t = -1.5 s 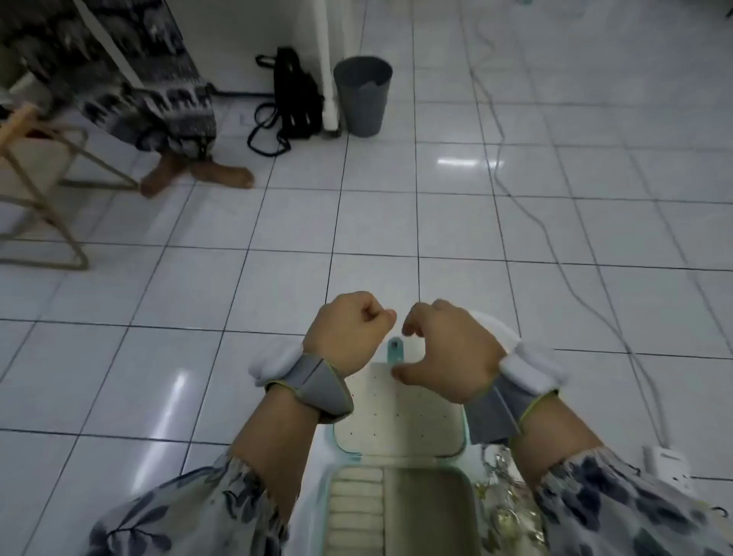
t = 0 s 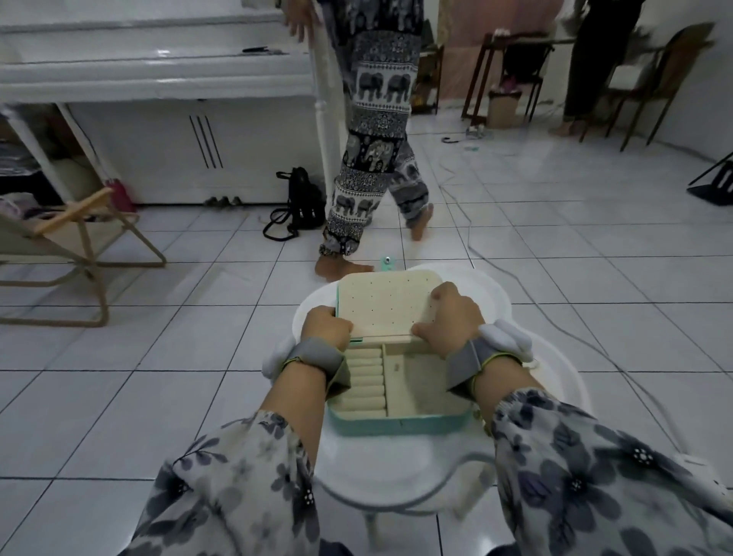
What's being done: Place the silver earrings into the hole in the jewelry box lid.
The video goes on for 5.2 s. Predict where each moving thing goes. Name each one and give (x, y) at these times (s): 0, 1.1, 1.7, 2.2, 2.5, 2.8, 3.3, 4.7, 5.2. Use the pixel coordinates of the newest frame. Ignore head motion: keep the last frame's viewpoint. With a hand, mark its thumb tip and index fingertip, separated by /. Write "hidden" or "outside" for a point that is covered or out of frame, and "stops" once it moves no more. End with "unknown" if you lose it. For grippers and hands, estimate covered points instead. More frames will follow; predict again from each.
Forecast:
jewelry box's cream perforated lid panel: (387, 305) (415, 308) (415, 308) (415, 308) (415, 308) (414, 307) (421, 309) (414, 285) (414, 290)
silver ribbed heart earring: hidden (512, 365) (506, 361) (475, 341) (455, 328) (439, 317) (441, 312) (433, 289) (433, 288)
left hand: (343, 327)/(351, 327) (347, 310)/(347, 300) (405, 311)/(409, 304) (402, 311)/(402, 307) (402, 302)/(406, 297) (386, 279)/(397, 275) (395, 281)/(409, 285) (433, 287)/(423, 265) (435, 285)/(422, 269)
right hand: (414, 324)/(437, 297) (493, 326)/(483, 303) (494, 369)/(497, 360) (501, 342)/(493, 346) (477, 316)/(460, 314) (443, 315)/(430, 306) (443, 308)/(438, 302) (436, 296)/(458, 280) (437, 287)/(444, 272)

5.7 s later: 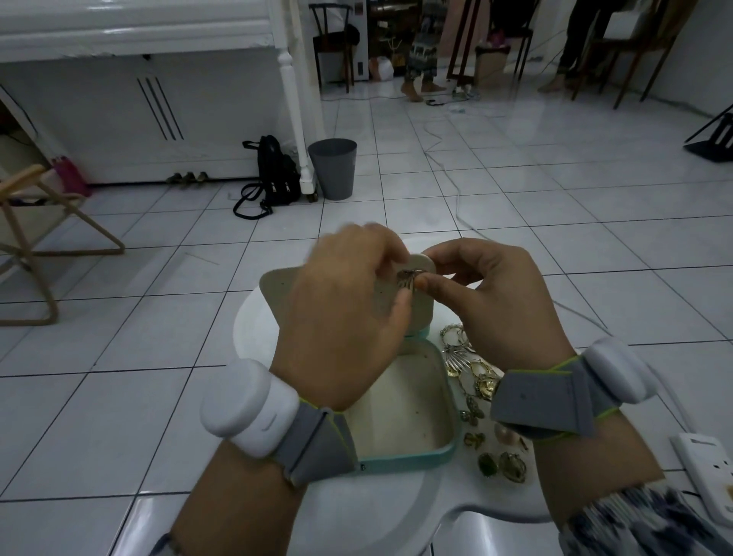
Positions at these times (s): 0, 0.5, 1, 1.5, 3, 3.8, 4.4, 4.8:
jewelry box's cream perforated lid panel: (349, 300) (349, 298) (347, 297) (377, 347) (379, 345) (380, 341) (386, 336) (387, 310)
left hand: (410, 291)/(407, 263) (358, 350)/(351, 354) (412, 330)/(410, 333) (412, 322)/(416, 321) (417, 327)/(424, 325) (419, 317)/(425, 318) (419, 313)/(428, 321) (429, 330)/(412, 290)
right hand: (417, 275)/(414, 264) (418, 277)/(418, 268) (419, 290)/(419, 285) (429, 346)/(426, 341) (429, 341)/(424, 338) (428, 338)/(425, 335) (424, 331)/(439, 311) (419, 314)/(422, 292)

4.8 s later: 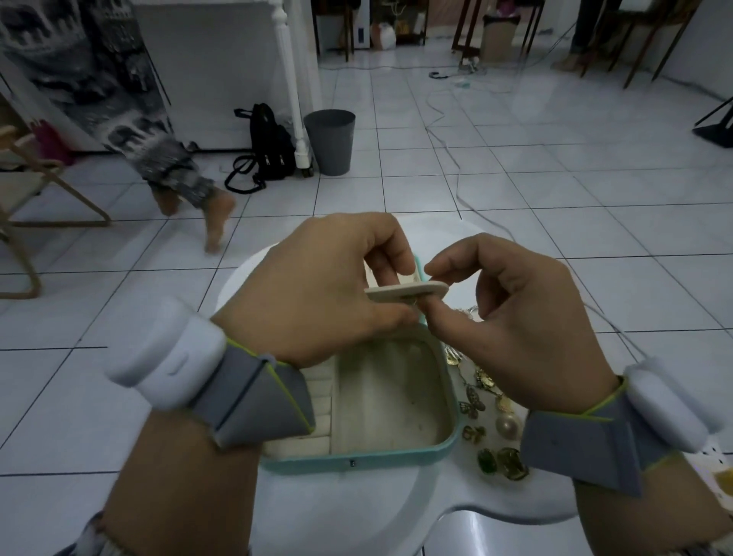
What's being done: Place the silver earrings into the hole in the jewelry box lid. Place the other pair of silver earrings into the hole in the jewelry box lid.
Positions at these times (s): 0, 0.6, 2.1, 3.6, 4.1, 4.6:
jewelry box's cream perforated lid panel: (384, 293) (381, 286) (355, 287) (360, 282) stops
silver ribbed heart earring: (454, 355) (454, 355) hidden hidden (393, 219) (406, 252)
left hand: (431, 317)/(413, 272) (425, 298)/(424, 274) (321, 289)/(300, 281) (461, 297)/(464, 291) (388, 241)/(383, 225) (353, 323)/(358, 320)
right hand: (420, 299)/(424, 274) (421, 300)/(416, 287) (431, 288)/(427, 303) (513, 310)/(509, 310) (394, 233)/(395, 242) (409, 247)/(411, 240)

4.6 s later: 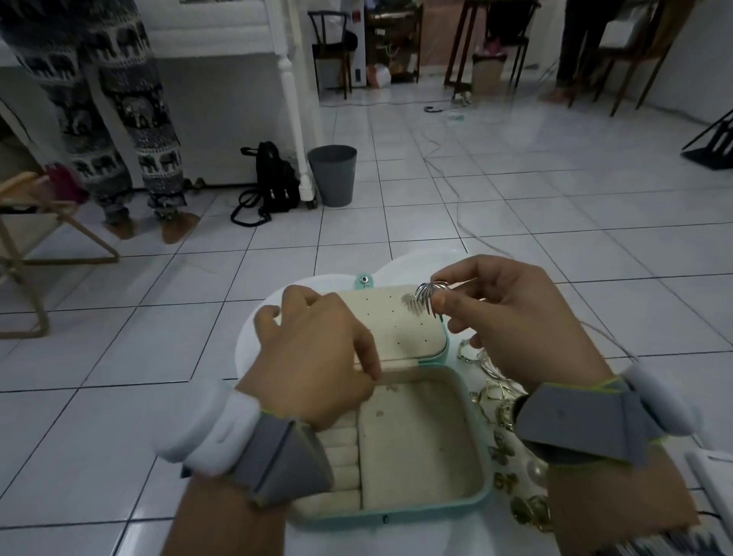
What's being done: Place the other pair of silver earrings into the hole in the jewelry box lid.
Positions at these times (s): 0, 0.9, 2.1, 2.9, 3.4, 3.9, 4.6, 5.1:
jewelry box's cream perforated lid panel: (381, 324) (381, 324) (382, 325) (382, 320) (380, 326) (372, 333) (384, 358) (382, 359)
silver ribbed heart earring: (428, 296) (396, 308) (399, 319) (397, 298) (393, 310) (392, 317) hidden hidden
left hand: (376, 366)/(380, 363) (370, 314)/(359, 321) (365, 260)/(366, 255) (367, 209)/(357, 210) (363, 219)/(352, 216) (366, 243)/(368, 250) (401, 332)/(409, 339) (404, 331)/(411, 341)
right hand: (431, 291)/(433, 284) (395, 301)/(398, 301) (403, 316)/(403, 318) (402, 304)/(400, 293) (397, 313)/(403, 313) (396, 322)/(431, 294) (415, 360)/(421, 355) (406, 360)/(421, 356)

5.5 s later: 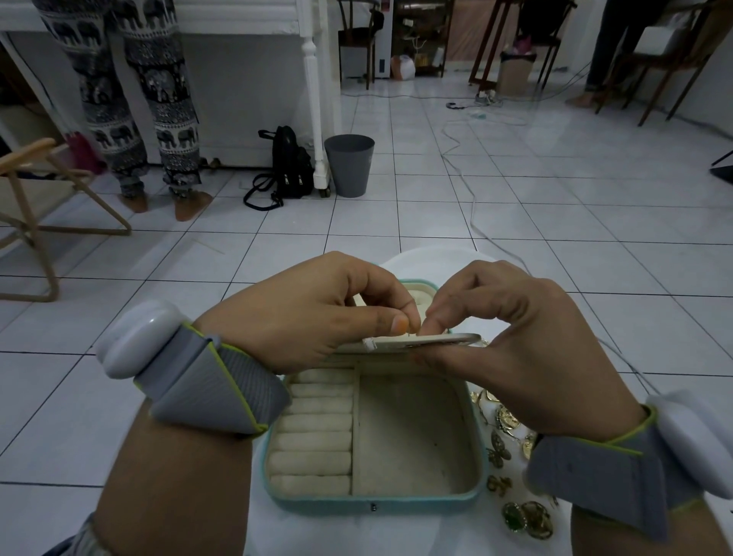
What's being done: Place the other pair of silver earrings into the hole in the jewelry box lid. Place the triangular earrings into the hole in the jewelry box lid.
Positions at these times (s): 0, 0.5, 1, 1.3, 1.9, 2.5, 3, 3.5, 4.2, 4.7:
jewelry box's cream perforated lid panel: (387, 345) (390, 340) (394, 322) (395, 320) (392, 313) (382, 319) (363, 300) (365, 319) (388, 322) (388, 322)
left hand: (411, 318)/(421, 331) (406, 285)/(413, 302) (405, 349)/(411, 324) (408, 345)/(420, 328) (405, 336)/(410, 321) (408, 336)/(406, 325) (349, 271)/(311, 242) (350, 300)/(325, 293) (452, 326)/(455, 325) (493, 358)/(490, 359)
right hand: (410, 351)/(420, 346) (411, 342)/(417, 337) (414, 329)/(415, 325) (416, 328)/(417, 325) (408, 325)/(405, 309) (411, 324)/(408, 317) (402, 325)/(429, 279) (403, 323)/(442, 347) (557, 366)/(565, 363) (569, 378)/(568, 377)

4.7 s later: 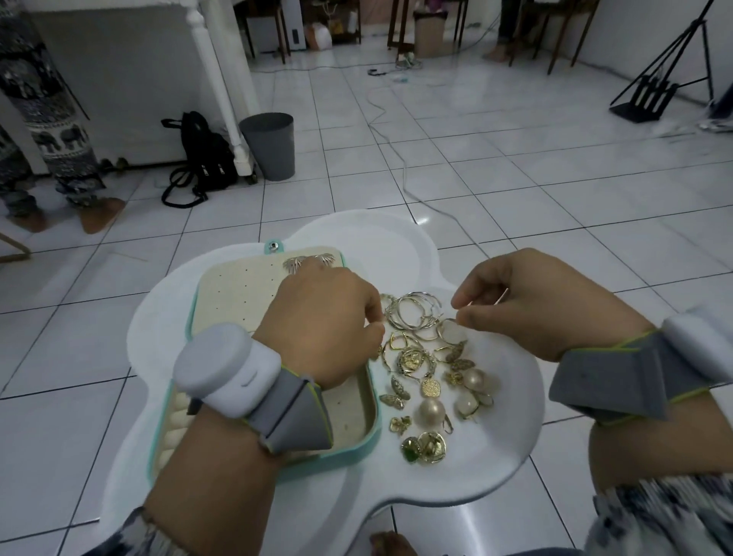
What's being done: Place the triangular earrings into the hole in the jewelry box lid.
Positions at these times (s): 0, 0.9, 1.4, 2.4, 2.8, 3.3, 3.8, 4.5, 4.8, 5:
jewelry box's cream perforated lid panel: (254, 292) (254, 292) (254, 292) (254, 292) (254, 292) (252, 293) (228, 275) (157, 281) stops
small silver stud earring: hidden (400, 272) (352, 259) (312, 252) (317, 255) (313, 280) (276, 282) (235, 255) (233, 254) (230, 259)
left hand: (385, 309)/(386, 311) (397, 278)/(406, 266) (358, 272)/(351, 227) (293, 347)/(292, 344) (305, 328)/(310, 324) (224, 254)/(228, 257) (193, 218)/(198, 219) (167, 219)/(169, 220) stops
right hand: (455, 313)/(453, 312) (415, 273)/(399, 262) (341, 281)/(356, 240) (312, 260)/(306, 248) (317, 260)/(311, 249) (315, 283)/(310, 277) (280, 283)/(276, 280) (238, 255)/(266, 256) (236, 249)/(272, 255) (234, 246)/(274, 242)

